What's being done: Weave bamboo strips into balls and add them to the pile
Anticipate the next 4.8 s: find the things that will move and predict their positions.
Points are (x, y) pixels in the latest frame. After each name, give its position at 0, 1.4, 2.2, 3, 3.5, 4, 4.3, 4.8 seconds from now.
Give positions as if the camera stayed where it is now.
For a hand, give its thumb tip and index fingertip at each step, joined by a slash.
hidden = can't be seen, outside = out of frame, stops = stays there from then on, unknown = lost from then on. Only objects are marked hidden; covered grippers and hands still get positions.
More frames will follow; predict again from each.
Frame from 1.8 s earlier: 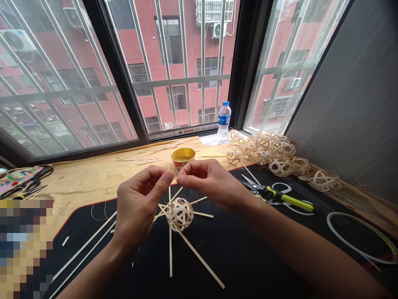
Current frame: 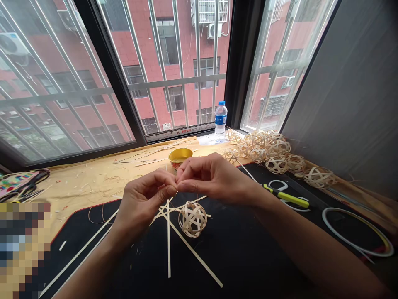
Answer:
woven bamboo ball: (193, 219) (199, 220) (199, 218) (197, 218) (196, 221) (197, 220) (198, 221) (202, 216)
thin brown string: (177, 188) (181, 187) (188, 183) (186, 177) (195, 192) (198, 195) (198, 195) (201, 190)
left hand: (182, 187)/(177, 194) (188, 188)/(184, 194) (186, 188)/(191, 193) (179, 174)/(178, 174) (196, 192)/(196, 194) (200, 198)/(196, 207) (204, 203)/(203, 208) (203, 197)/(203, 203)
right hand: (172, 192)/(186, 193) (182, 186)/(190, 190) (180, 183)/(206, 168) (200, 183)/(199, 182) (201, 184)/(195, 180) (202, 180)/(196, 185) (199, 188)/(201, 193) (203, 181)/(204, 187)

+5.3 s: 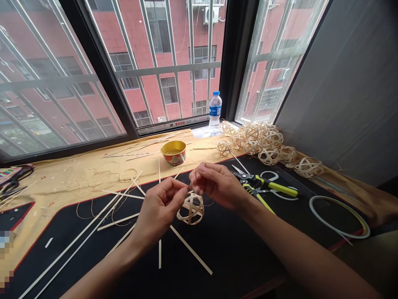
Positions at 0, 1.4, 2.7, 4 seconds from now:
woven bamboo ball: (191, 208) (195, 210) (198, 195) hidden
thin brown string: (190, 189) (196, 193) (191, 175) (166, 164)
left hand: (192, 190)/(189, 195) (198, 198)/(198, 199) (211, 197)/(179, 167) unknown
right hand: (197, 167)/(198, 180) (195, 172)/(210, 182) (197, 171)/(194, 169) (172, 165)/(178, 172)

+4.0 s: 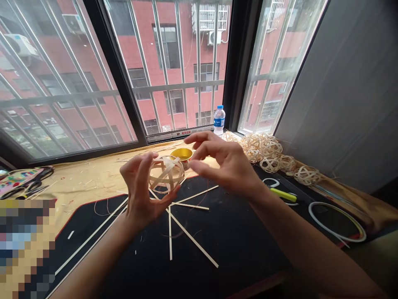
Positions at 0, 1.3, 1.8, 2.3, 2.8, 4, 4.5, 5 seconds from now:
woven bamboo ball: hidden (190, 194) (189, 192) (188, 192) (186, 191) (185, 190) (193, 202) (205, 216)
thin brown string: (187, 162) (203, 175) (207, 172) (210, 174) (210, 176) (216, 182) (213, 171) (212, 173)
right hand: (191, 163)/(195, 168) (218, 162)/(220, 163) (227, 161)/(229, 162) (233, 160)/(235, 161) (237, 156)/(238, 158) (248, 185)/(242, 188) (227, 156)/(233, 168) (216, 153)/(220, 160)

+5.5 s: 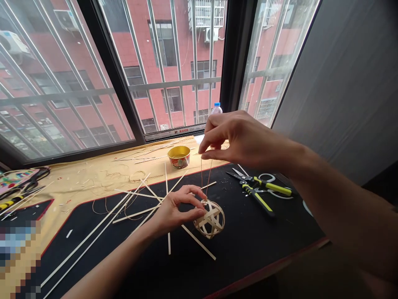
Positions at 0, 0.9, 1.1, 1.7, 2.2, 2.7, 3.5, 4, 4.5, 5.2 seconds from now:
woven bamboo ball: (210, 219) (188, 200) (189, 201) (195, 210) (194, 200) (191, 182) (184, 203) (187, 217) (185, 184) (184, 182)
thin brown string: (206, 174) (184, 181) (185, 182) (187, 190) (192, 188) (198, 193) (196, 204) (188, 190) (196, 187) (194, 194)
left hand: (206, 213)/(206, 215) (186, 184)/(185, 187) (189, 184)/(187, 187) (190, 180)/(187, 186) (189, 181)/(189, 185) (198, 199)/(205, 201) (190, 193)/(193, 198) (191, 185)/(185, 192) (183, 180)/(182, 176) (191, 193)/(194, 193)
right hand: (203, 155)/(202, 157) (184, 183)/(187, 182) (185, 187)/(187, 184) (188, 200)/(189, 196) (191, 186)/(194, 196) (190, 188)/(195, 192) (195, 206)/(195, 212) (197, 195)/(189, 193) (200, 186)/(201, 189) (185, 193)/(193, 200)

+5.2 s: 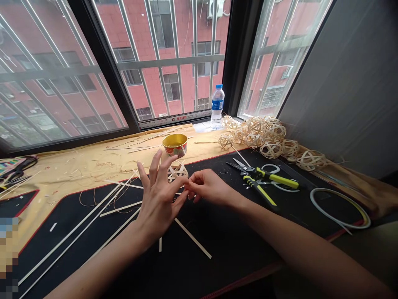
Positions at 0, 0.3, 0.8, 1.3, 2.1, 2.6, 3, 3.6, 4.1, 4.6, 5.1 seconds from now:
woven bamboo ball: (177, 174) (177, 176) (176, 173) (175, 174) (173, 169) (179, 169) (180, 174) (175, 181) (176, 180) (173, 180) (173, 181)
thin brown string: (187, 187) (187, 187) (183, 184) (182, 183) (180, 181) (181, 184) (182, 187) (181, 190) (180, 186) stops
left hand: (184, 186)/(187, 186) (183, 187)/(187, 187) (179, 183)/(184, 185) (180, 181)/(185, 183) (177, 180)/(182, 182) (177, 181)/(182, 186) (176, 184)/(176, 187) (175, 184)/(177, 187) (180, 180)/(183, 171) (180, 182)/(176, 168) (178, 178)/(178, 173)
right hand: (178, 186)/(186, 193) (176, 187)/(187, 192) (176, 183)/(182, 187) (177, 180)/(182, 186) (178, 181)/(179, 184) (181, 186)/(180, 187) (186, 187)/(182, 188) stops

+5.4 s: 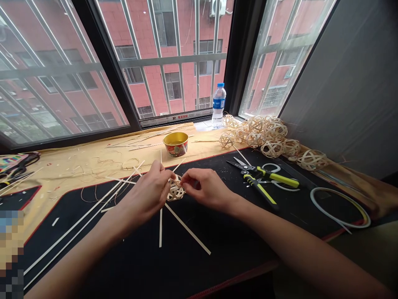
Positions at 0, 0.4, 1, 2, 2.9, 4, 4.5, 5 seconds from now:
woven bamboo ball: (173, 188) (179, 200) (179, 202) (175, 206) (176, 202) (181, 204) (173, 201) (177, 206)
left hand: (170, 179)/(175, 182) (180, 181)/(179, 190) (179, 185)/(174, 193) (179, 189)/(167, 198) (174, 172)/(170, 181) (170, 163)/(170, 170) (171, 163)/(171, 170) (166, 162)/(167, 169)
right hand: (184, 186)/(181, 187) (186, 185)/(182, 184) (179, 188)/(179, 189) (172, 191)/(177, 188) (175, 188)/(176, 186) (175, 186)/(179, 188) (175, 183)/(176, 187) (174, 189)/(177, 190)

